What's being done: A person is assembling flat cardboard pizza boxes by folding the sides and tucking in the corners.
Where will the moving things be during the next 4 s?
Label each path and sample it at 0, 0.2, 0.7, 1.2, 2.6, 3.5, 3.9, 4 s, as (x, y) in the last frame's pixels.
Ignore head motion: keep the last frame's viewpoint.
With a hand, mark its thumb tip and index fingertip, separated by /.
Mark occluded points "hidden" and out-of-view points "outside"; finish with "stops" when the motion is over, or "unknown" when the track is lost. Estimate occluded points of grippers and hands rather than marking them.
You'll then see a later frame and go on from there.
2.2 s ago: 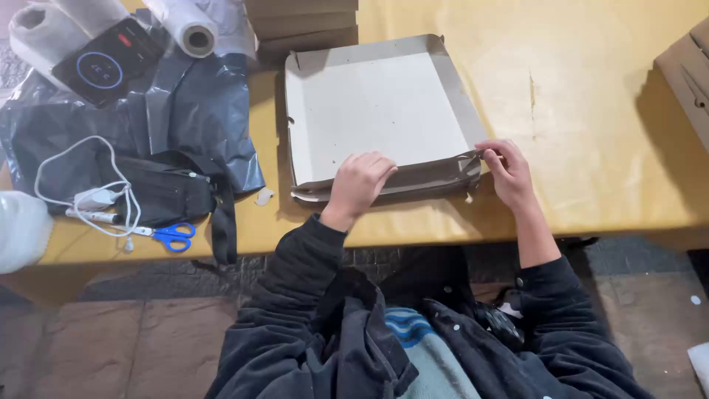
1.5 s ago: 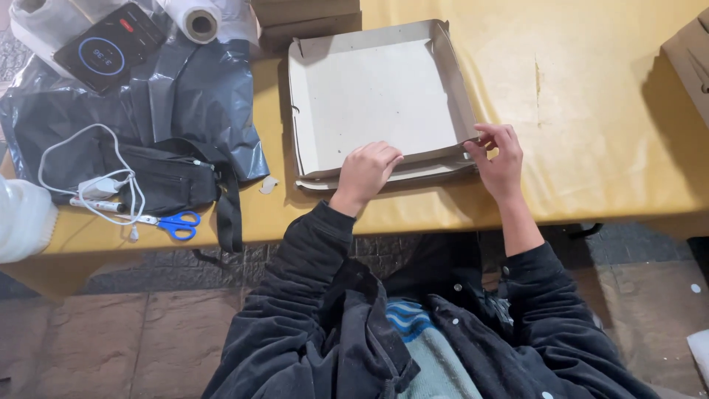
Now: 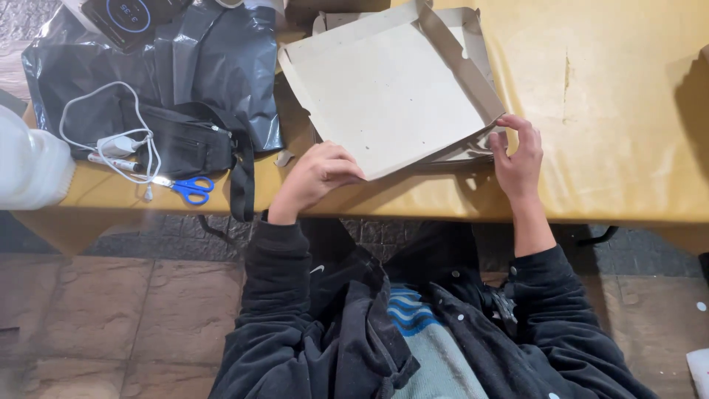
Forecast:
cardboard pizza box tray: (390, 91) (392, 94) (400, 91) (401, 90) (401, 104) (412, 104) stops
left hand: (363, 181)/(363, 178) (394, 197)/(395, 188) (408, 201)/(412, 177) (405, 207)/(417, 175) (339, 167)/(339, 159) (387, 208)/(394, 200) (383, 197)/(382, 185) (385, 199)/(383, 185)
right hand: (492, 132)/(502, 117) (469, 145)/(481, 123) (404, 198)/(399, 190) (408, 202)/(408, 194) (448, 190)/(437, 181) (435, 182)/(422, 169) (393, 206)/(385, 200) (394, 208)/(386, 202)

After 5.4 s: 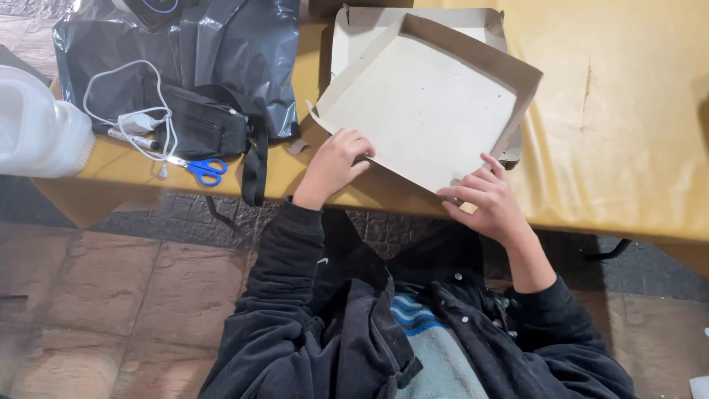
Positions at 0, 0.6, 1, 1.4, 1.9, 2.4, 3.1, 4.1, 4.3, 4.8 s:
cardboard pizza box tray: (427, 107) (436, 106) (451, 105) (450, 100) (449, 102) (451, 98) (493, 91) (656, 104) (665, 105) (670, 106)
left hand: (370, 167)/(369, 159) (373, 182)/(374, 179) (414, 205)/(414, 188) (415, 207)/(421, 173) (414, 219)/(424, 178) (417, 203)/(419, 174) (455, 190)/(445, 185) (572, 190)/(597, 166) (569, 204)/(608, 169) (510, 180)/(524, 156)
right hand: (441, 201)/(442, 192) (503, 174)/(497, 163) (432, 196)/(426, 189) (416, 194)/(405, 191) (412, 201)/(408, 195) (410, 184)/(410, 176) (484, 175)/(479, 173) (617, 176)/(617, 173) (617, 180)/(618, 170) (590, 174)/(609, 162)

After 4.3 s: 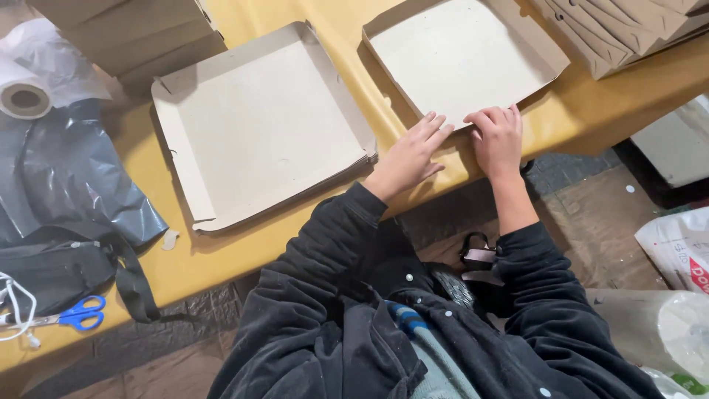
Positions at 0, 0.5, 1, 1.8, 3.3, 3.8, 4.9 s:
cardboard pizza box tray: (261, 125) (261, 125) (276, 121) (280, 117) (278, 112) (281, 108) (310, 110)
left hand: (441, 169)/(452, 128) (380, 175)/(380, 149) (333, 182)/(329, 173) (317, 163)/(311, 165) (213, 221)/(214, 212) (211, 220)/(212, 221) (303, 224)/(303, 203)
right hand: (472, 127)/(467, 120) (445, 136)/(451, 121) (386, 157)/(381, 143) (382, 135)/(373, 126) (353, 146)/(352, 141) (359, 135)/(358, 134) (317, 223)/(304, 219)

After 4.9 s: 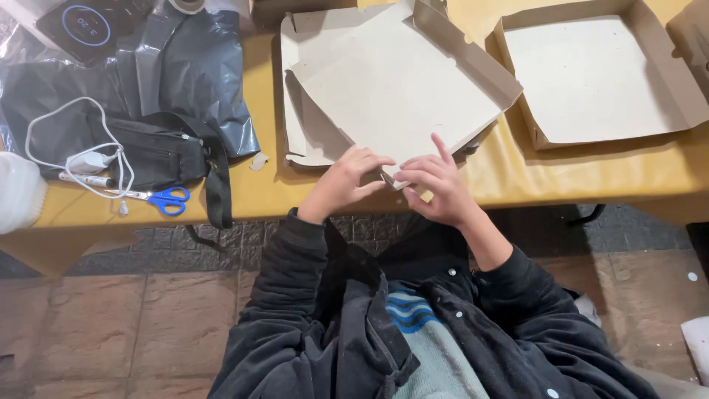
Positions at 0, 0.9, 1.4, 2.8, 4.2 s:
left hand: (387, 185)/(395, 164) (363, 167)/(381, 144) (314, 154)/(318, 149) (389, 183)/(388, 165) (360, 166)/(360, 154)
right hand: (403, 187)/(394, 178) (403, 191)/(406, 174) (451, 188)/(452, 185) (399, 190)/(395, 187) (410, 190)/(418, 169)

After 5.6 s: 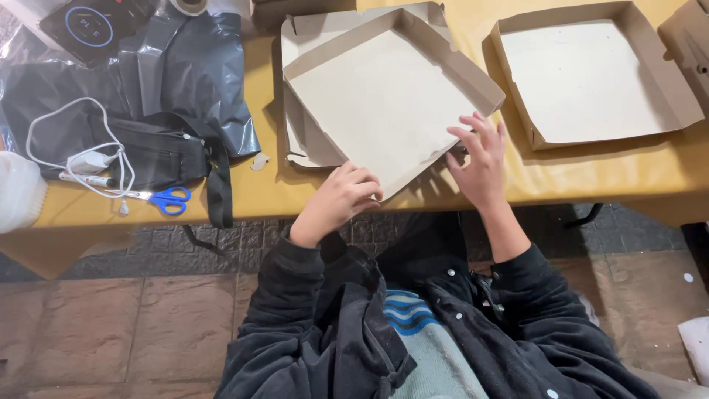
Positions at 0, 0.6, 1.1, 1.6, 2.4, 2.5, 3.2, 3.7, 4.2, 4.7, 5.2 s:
cardboard pizza box tray: (391, 102) (396, 88) (399, 87) (401, 86) (424, 95) (449, 100) (644, 64) (625, 58) (611, 53) (602, 57) (599, 59)
left hand: (380, 206)/(377, 199) (382, 189)/(383, 159) (388, 194)/(390, 160) (384, 190)/(383, 169) (412, 208)/(393, 188) (425, 208)/(408, 187) (562, 155)/(551, 129) (576, 133)/(558, 109) (560, 132)/(542, 108) (561, 129)/(540, 110) (530, 136)/(538, 84)
right hand: (448, 155)/(450, 130) (389, 191)/(383, 188) (394, 182)/(390, 177) (394, 180)/(391, 170) (481, 165)/(495, 156) (495, 168)/(508, 162) (635, 143)/(647, 148) (628, 119)/(635, 122) (576, 132)/(584, 124) (573, 137)/(575, 133) (589, 130)/(594, 123)

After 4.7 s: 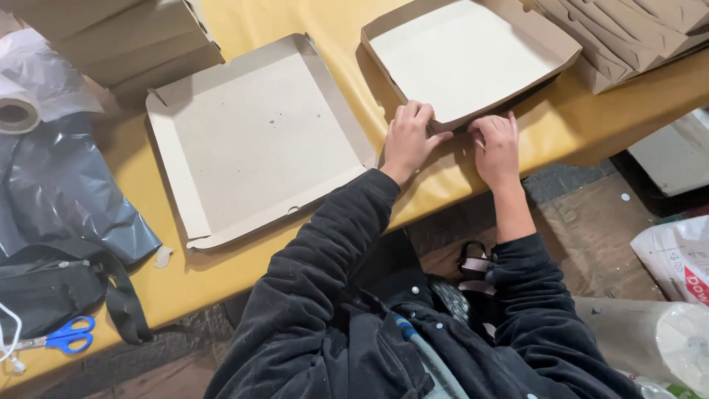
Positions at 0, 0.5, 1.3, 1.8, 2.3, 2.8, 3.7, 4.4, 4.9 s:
cardboard pizza box tray: (259, 140) (259, 140) (258, 141) (261, 137) (258, 137) (260, 136) (247, 149) (260, 141) (260, 141)
left hand: (454, 136)/(429, 123) (429, 150)/(417, 102) (318, 198)/(314, 189) (311, 171)/(304, 173) (317, 175)/(312, 175) (287, 205)/(285, 202) (251, 256)/(244, 251) (300, 232)/(306, 221) (302, 227)/(299, 212)
right hand: (472, 133)/(471, 130) (478, 130)/(479, 124) (376, 163)/(370, 154) (373, 149)/(367, 141) (352, 154)/(360, 148) (355, 158)/(362, 146) (353, 162)/(353, 151) (311, 229)/(305, 212) (304, 230)/(297, 229)

